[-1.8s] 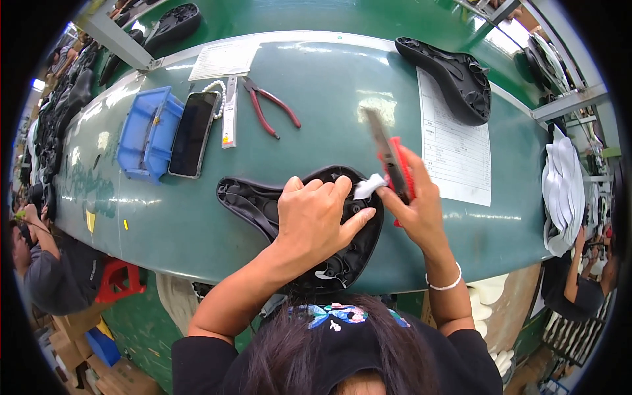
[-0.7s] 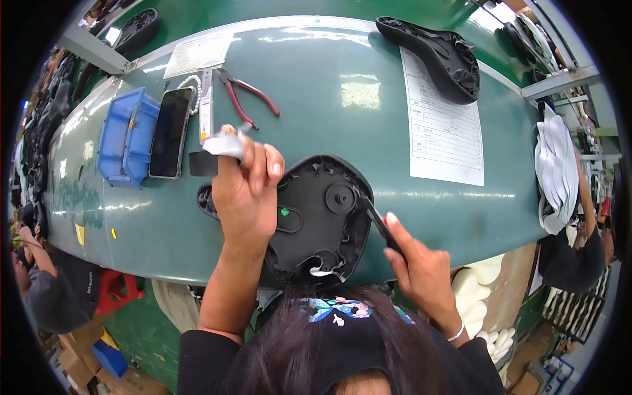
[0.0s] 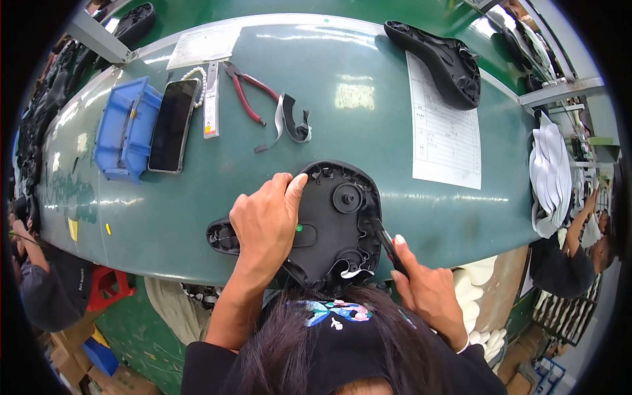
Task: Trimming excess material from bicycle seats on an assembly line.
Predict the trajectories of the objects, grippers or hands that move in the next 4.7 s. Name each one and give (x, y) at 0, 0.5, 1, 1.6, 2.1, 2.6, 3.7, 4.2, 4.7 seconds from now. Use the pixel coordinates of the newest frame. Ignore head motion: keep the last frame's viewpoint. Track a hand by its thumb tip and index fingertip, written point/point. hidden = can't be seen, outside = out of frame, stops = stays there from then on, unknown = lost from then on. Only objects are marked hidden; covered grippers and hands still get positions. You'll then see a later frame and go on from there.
red utility knife: (393, 255) (396, 153) (379, 179) (379, 162) (402, 205) (397, 256) (444, 96) (436, 236) (403, 192)
black bicycle seat: (311, 225) (296, 205) (294, 196) (327, 219) (324, 236) outside stops
black bicycle seat: (442, 62) (442, 62) (442, 62) (442, 62) (442, 62) (442, 62) (459, 61) (381, 173) (295, 183)
black and white trim strip: hidden (359, 188) (328, 159) (248, 194) (358, 209) hidden hidden hidden hidden
left hand: (303, 179)/(287, 185) (263, 173)/(250, 166) (334, 157)/(325, 160) (224, 175)/(250, 182) (362, 211)/(346, 215) (194, 94)/(197, 102) (235, 257)/(229, 237) (334, 142)/(313, 132) (289, 119)/(282, 117)
right hand: (400, 273)/(399, 238) (372, 176)/(383, 137) (378, 194)/(373, 157) (395, 172)/(368, 150) (413, 224)/(398, 192) (400, 270)/(407, 233) (433, 110)/(446, 94) (409, 245)/(413, 221) (396, 204)/(409, 159)

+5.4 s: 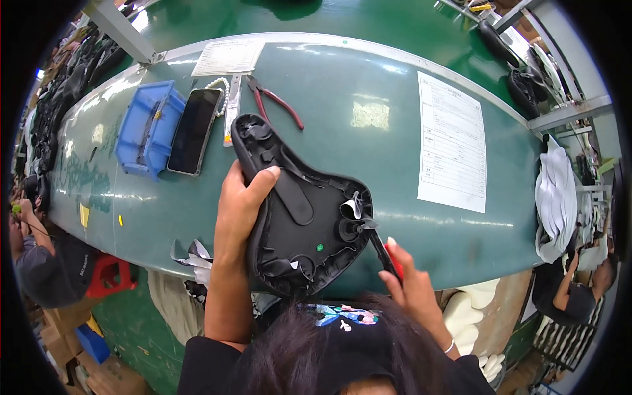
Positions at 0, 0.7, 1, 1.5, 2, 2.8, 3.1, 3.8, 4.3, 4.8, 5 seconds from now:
red utility knife: (388, 259) (344, 219) (377, 218) (373, 239) (378, 234) (393, 216) (395, 216) (426, 243) (488, 172) (478, 73) (483, 77)
black bicycle seat: (301, 217) (279, 242) (294, 235) (299, 220) (300, 203) (319, 230) (323, 233) (328, 236) outside stops
black bicycle seat: (523, 91) (523, 91) (523, 91) (523, 91) (523, 91) (523, 91) (523, 91) (523, 91) (523, 91) (493, 65) (489, 56)
long black and white trim strip: hidden (326, 231) (321, 184) (235, 149) (279, 113) (293, 174) (337, 139) (275, 176) (219, 213) (205, 221) (205, 221)
left hand: (274, 168)/(270, 162) (331, 219)/(329, 195) (343, 195)/(320, 202) (190, 140)/(217, 171) (290, 117)/(276, 141) (311, 168)/(292, 168) (337, 117)/(330, 152) (312, 194)/(306, 181) (261, 284)/(272, 252) (353, 159)/(348, 139) (356, 159)/(351, 139)
right hand: (383, 273)/(397, 235) (331, 254)/(339, 204) (379, 238)/(375, 198) (373, 257)/(383, 221) (391, 249)/(384, 216) (412, 237)/(396, 203) (410, 244)/(392, 210) (423, 247)/(423, 233) (475, 174)/(479, 168) (471, 66)/(479, 64) (474, 72)/(478, 71)

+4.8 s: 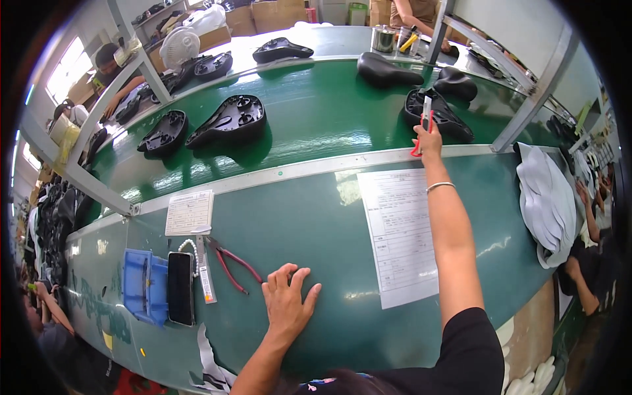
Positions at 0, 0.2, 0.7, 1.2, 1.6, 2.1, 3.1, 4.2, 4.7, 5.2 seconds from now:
red utility knife: (425, 126) (430, 131) (357, 307) (378, 306) (375, 355) (404, 273) (359, 317) (361, 325) (364, 347) (364, 341)
black bicycle seat: (434, 114) (426, 109) (289, 327) (285, 327) (282, 351) (290, 357) (291, 358) (310, 354) (292, 388) (286, 386)
long black and white trim strip: hidden hidden hidden hidden hidden (358, 317) (282, 304) (276, 316) (292, 382) (215, 390)
left hand: (316, 286)/(306, 271) (318, 285)/(308, 270) (263, 286)/(274, 275) (280, 279)/(277, 268) (251, 317)/(250, 302) (247, 340)/(215, 325) (311, 304)/(299, 300) (282, 316)/(272, 307) (306, 363)/(299, 362) (244, 384)/(255, 386)
right hand: (415, 124)/(423, 115) (419, 131)/(423, 127) (351, 317)/(346, 302) (383, 315)/(358, 305) (374, 367)/(376, 339) (391, 291)/(391, 265) (368, 330)/(362, 303) (385, 336)/(359, 314) (378, 361)/(359, 341) (378, 354)/(343, 339)

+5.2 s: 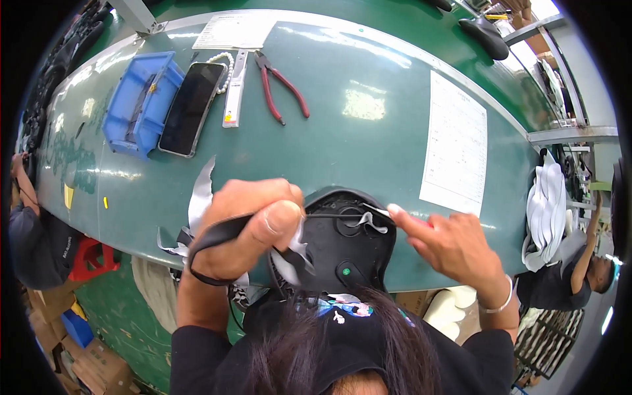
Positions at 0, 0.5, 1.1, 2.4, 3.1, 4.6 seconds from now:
red utility knife: (410, 220) (408, 229) (498, 128) (451, 114) (407, 186) (404, 198)
black bicycle seat: (338, 249) (338, 238) (285, 10) outside stops
black bicycle seat: (497, 31) (497, 31) (497, 31) (462, 41) (337, 167) (358, 225)
long black and white trim strip: (257, 232) (227, 243) (185, 239) (185, 239) hidden hidden
left hand: (305, 227)/(295, 242) (219, 255)/(215, 232) (334, 62)/(339, 68) (368, 78)/(367, 77) (311, 109)/(308, 110) (368, 186)/(359, 182)
right hand: (414, 243)/(392, 210) (386, 256)/(412, 208) (484, 121)/(495, 113) (436, 131)/(436, 97) (411, 207)/(411, 174) (408, 218)/(397, 185)

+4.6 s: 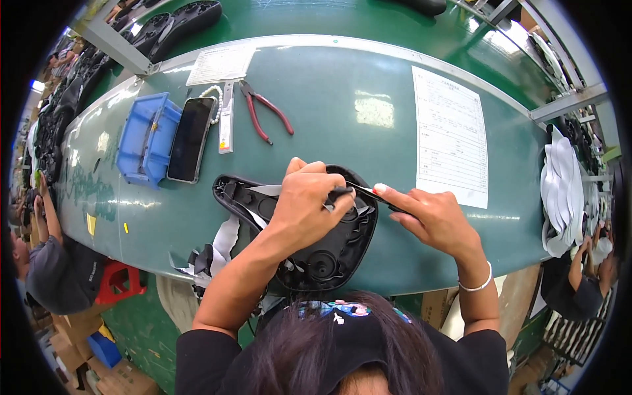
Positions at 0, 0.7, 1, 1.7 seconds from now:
red utility knife: (391, 200) (374, 206) (399, 158) (416, 220)
black bicycle seat: (308, 232) (302, 188) (335, 210) (325, 235)
long black and white trim strip: (338, 196) (293, 101) (277, 167) (365, 180)
left hand: (349, 194)/(340, 191) (299, 101)/(287, 105) (266, 151)/(300, 159) (346, 200)/(350, 185)
right hand: (400, 220)/(380, 189) (386, 232)/(380, 193) (414, 167)/(394, 145) (423, 238)/(409, 204)

